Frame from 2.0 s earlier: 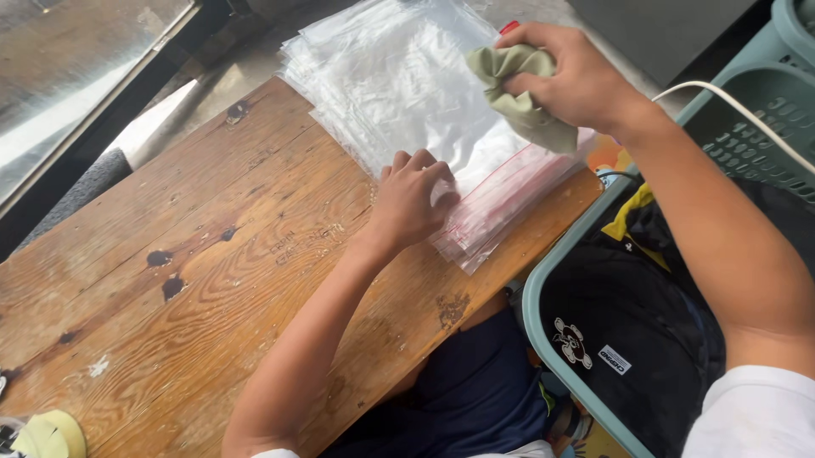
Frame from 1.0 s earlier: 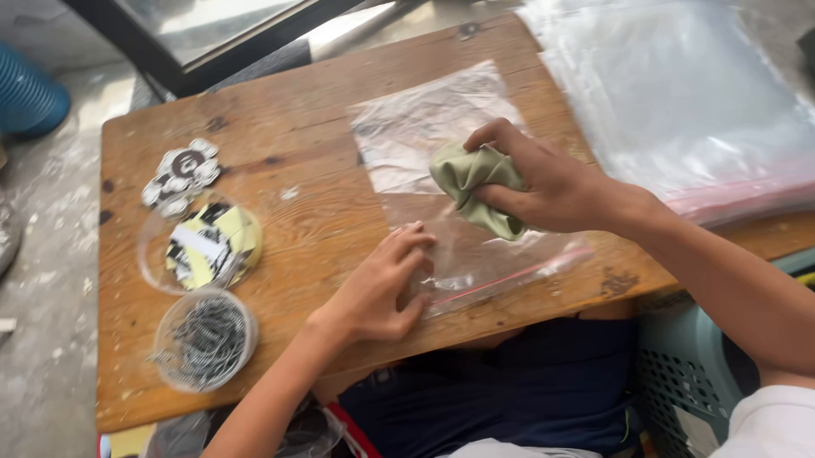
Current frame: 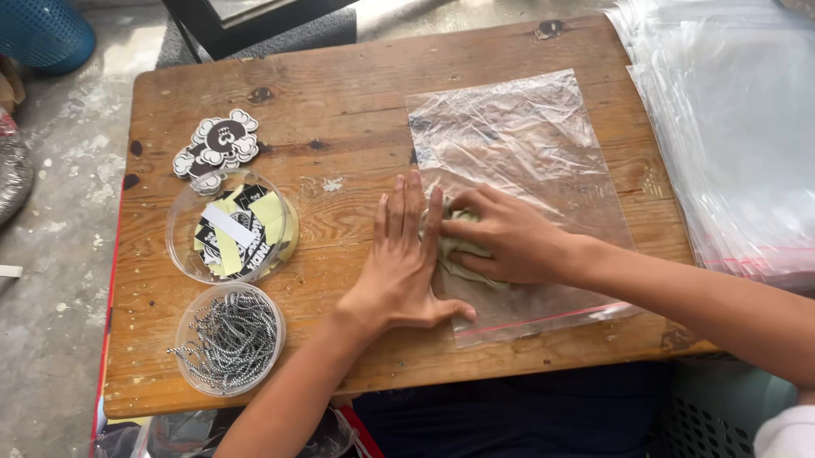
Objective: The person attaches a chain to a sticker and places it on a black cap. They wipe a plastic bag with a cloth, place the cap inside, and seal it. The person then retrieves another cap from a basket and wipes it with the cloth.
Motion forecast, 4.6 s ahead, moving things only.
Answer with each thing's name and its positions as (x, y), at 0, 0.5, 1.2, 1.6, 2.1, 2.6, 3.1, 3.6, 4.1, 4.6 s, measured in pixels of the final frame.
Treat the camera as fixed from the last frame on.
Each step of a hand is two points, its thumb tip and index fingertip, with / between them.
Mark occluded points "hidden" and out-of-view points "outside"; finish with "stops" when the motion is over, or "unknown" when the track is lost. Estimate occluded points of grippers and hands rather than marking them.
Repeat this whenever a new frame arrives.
green cloth: (463, 251) (414, 120) (480, 147) (554, 91) (554, 194) (580, 265) (497, 184) (449, 294) (392, 170) (498, 197)
left hand: (481, 326)/(437, 189) (482, 322)/(443, 196) (481, 325)/(450, 201) (470, 337)/(451, 206) (475, 337)/(452, 206) (473, 335)/(456, 217) (444, 245)/(440, 186) (457, 267)/(429, 176) (479, 297)/(435, 192) (470, 305)/(454, 208)
right hand: (454, 262)/(433, 230) (405, 139)/(409, 115) (467, 162)/(474, 145) (554, 110)/(545, 81) (556, 214)/(548, 180) (590, 285)/(578, 249) (492, 197)/(481, 169) (455, 306)/(429, 287) (407, 210)/(378, 184) (507, 210)/(497, 194)

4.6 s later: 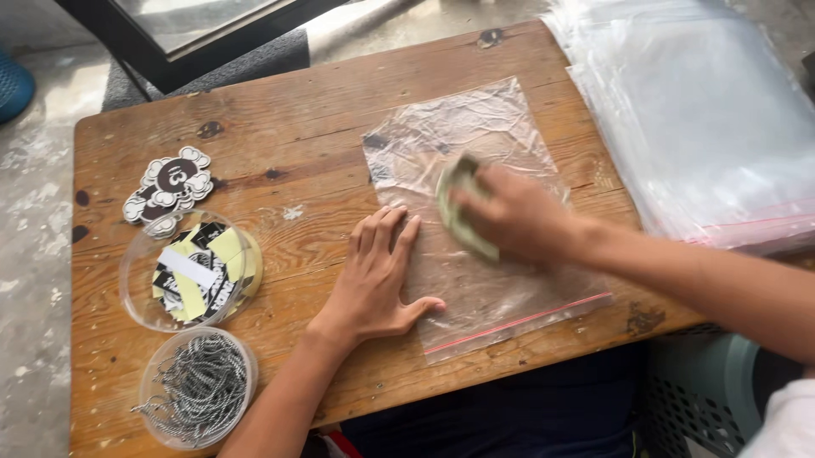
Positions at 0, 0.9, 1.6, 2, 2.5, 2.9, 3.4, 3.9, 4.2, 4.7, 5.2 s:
green cloth: (461, 204) (566, 195) (421, 301) (367, 164) (405, 116) (457, 251) (486, 157) (515, 303) (440, 224) (367, 122) (527, 198)
clear zip bag with red seal: (479, 219) (480, 218) (474, 215) (475, 218) (479, 215) (480, 212) (478, 222) (471, 216) (465, 213) (466, 199) (511, 222)
left hand: (445, 314)/(418, 221) (448, 313)/(421, 224) (389, 260)/(387, 189) (410, 251)/(382, 194) (424, 276)/(408, 207) (425, 279)/(421, 235) (426, 279)/(420, 237) (423, 267)/(418, 234) (407, 258)/(398, 206) (413, 286)/(414, 228) (418, 300)/(438, 251)
right hand: (471, 215)/(459, 201) (568, 209)/(564, 180) (412, 313)/(393, 297) (380, 176)/(368, 165) (404, 137)/(394, 113) (463, 271)/(440, 249) (486, 171)/(484, 150) (522, 320)/(507, 294) (445, 243)/(428, 218) (366, 129)/(363, 113) (522, 214)/(518, 181)

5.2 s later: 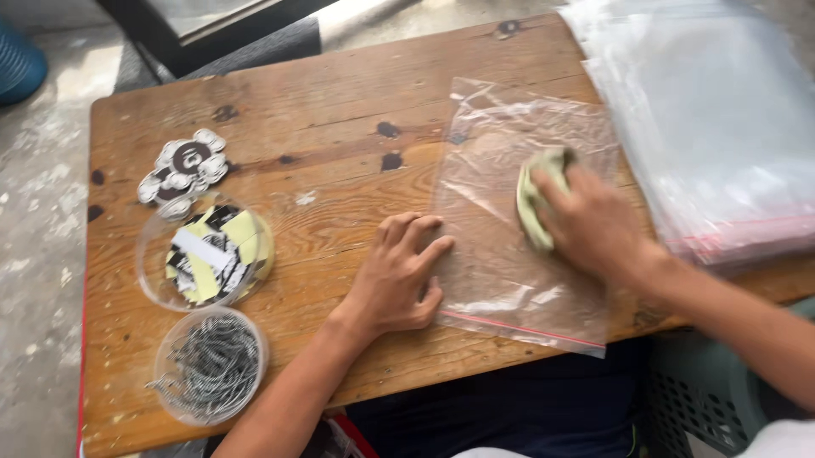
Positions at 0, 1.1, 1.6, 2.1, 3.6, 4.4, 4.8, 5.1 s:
green cloth: (540, 193) (665, 164) (613, 191) (647, 165) (460, 112) (471, 227) (563, 166) (515, 298)
clear zip bag with red seal: (525, 216) (514, 193) (500, 226) (497, 228) stops
left hand: (429, 291)/(450, 243) (376, 123)/(407, 154) (435, 236)/(429, 195) (418, 229)/(424, 193) (458, 288)/(416, 200) (451, 294)/(430, 210) (453, 292)/(432, 219) (451, 292)/(432, 219)
right hand: (535, 209)/(532, 176) (641, 138)/(616, 135) (623, 153)/(608, 135) (672, 162)/(680, 100) (450, 138)/(456, 114) (494, 224)/(486, 201) (564, 173)/(568, 148) (519, 311)/(500, 281)

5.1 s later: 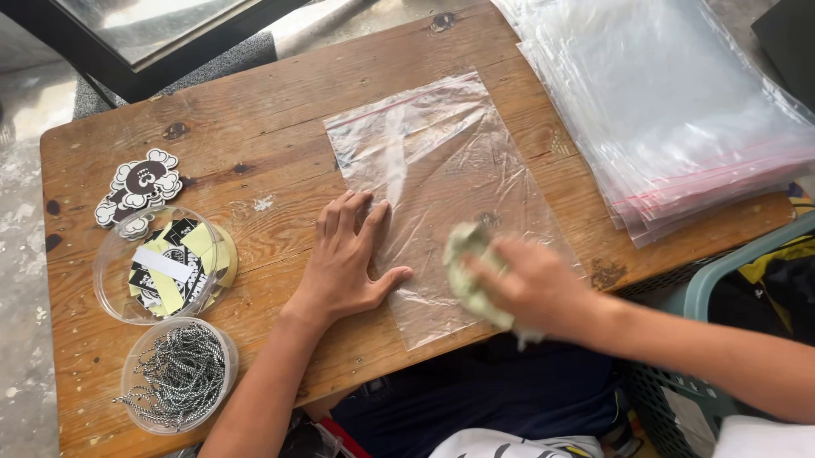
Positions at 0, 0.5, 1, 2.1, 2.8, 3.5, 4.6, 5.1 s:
green cloth: (475, 274) (485, 251) (400, 308) (380, 122) (455, 116) (524, 286) (666, 101) (666, 101)
clear zip bag with red seal: (443, 206) (444, 206) (451, 205) (455, 207) (452, 205) (439, 206) (454, 176) (440, 173)
left hand: (411, 275)/(385, 207) (411, 273)/(386, 205) (372, 240)/(366, 185) (392, 250)/(364, 185) (374, 232)/(369, 193) (427, 284)/(432, 238) (340, 148)/(306, 124) (452, 278)/(441, 274)
right hand: (480, 286)/(458, 259) (487, 253)/(470, 228) (396, 313)/(375, 299) (376, 139)/(363, 116) (448, 134)/(448, 111) (537, 301)/(522, 271) (526, 163)/(524, 169) (515, 194)/(522, 160)

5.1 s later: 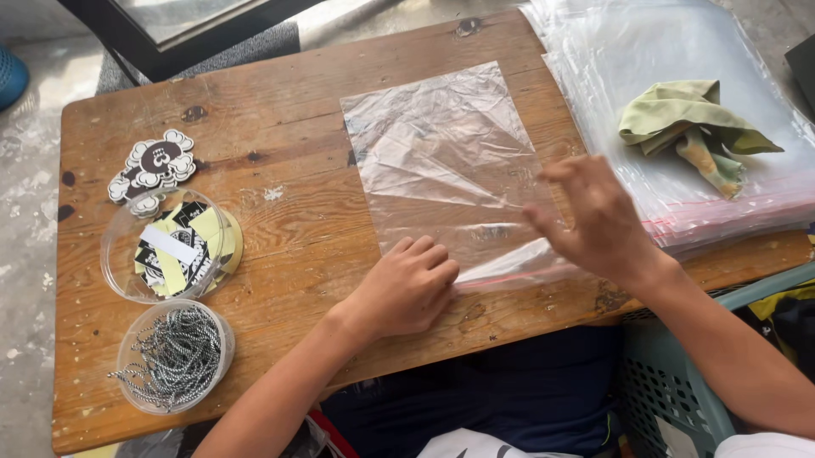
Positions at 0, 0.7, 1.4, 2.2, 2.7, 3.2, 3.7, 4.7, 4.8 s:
clear zip bag with red seal: (452, 181) (449, 170) (448, 167) (449, 168) (450, 165) (443, 152) stops
black cap with skull tag: (805, 396) (805, 396) (805, 396) (805, 396) (805, 396) (805, 396) (741, 433) outside (763, 367)
left hand: (453, 288)/(443, 284) (443, 259)/(433, 263) (422, 227)/(420, 239) (442, 275)/(439, 241) (450, 319)/(412, 269) (764, 406)/(752, 383) (641, 366)/(626, 351) (795, 321)/(771, 216) (695, 272)/(656, 201)
right hand: (526, 211)/(537, 178) (500, 253)/(493, 255) (510, 263)/(496, 271) (538, 207)/(545, 209) (553, 256)/(566, 211) outside outside outside (790, 369)/(769, 315)

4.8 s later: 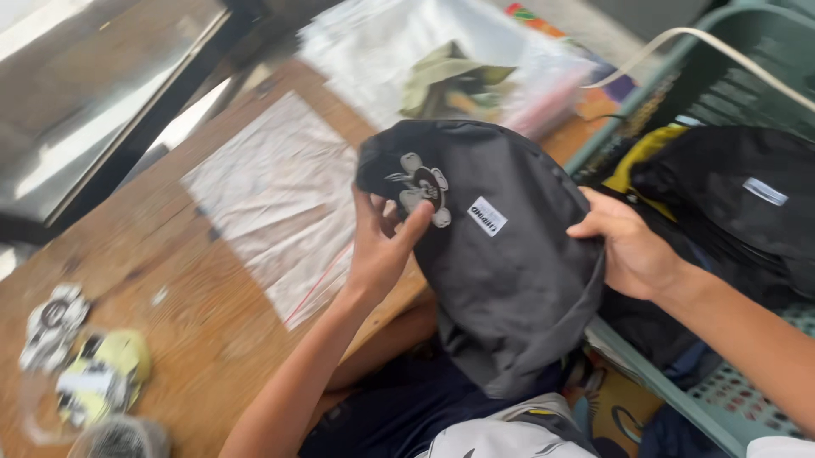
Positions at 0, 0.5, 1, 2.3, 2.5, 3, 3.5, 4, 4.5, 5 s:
clear zip bag with red seal: (283, 204) (283, 204) (283, 204) (294, 197) (288, 191) (284, 195) (281, 195) (298, 199) (300, 189) (298, 188)
black cap with skull tag: (490, 248) (328, 271) (250, 280) (359, 277) (332, 294) (346, 273) (282, 274) (296, 265) (290, 246) (266, 230)
left hand: (424, 203)/(392, 164) (293, 236)/(288, 234) (253, 242)/(288, 248) (314, 276)/(309, 280) (308, 274)/(300, 278) (299, 250)/(297, 256) (316, 278)/(289, 264) (330, 292)/(302, 286) (334, 317)/(290, 280) (295, 311)/(277, 288)
right hand: (571, 232)/(548, 198) (377, 232)/(361, 188) (322, 304)/(270, 251) (442, 282)/(411, 224) (423, 300)/(380, 258) (406, 277)/(366, 224) (328, 231)/(335, 191) (369, 255)/(376, 214) (404, 284)/(369, 216) (385, 274)/(366, 218)

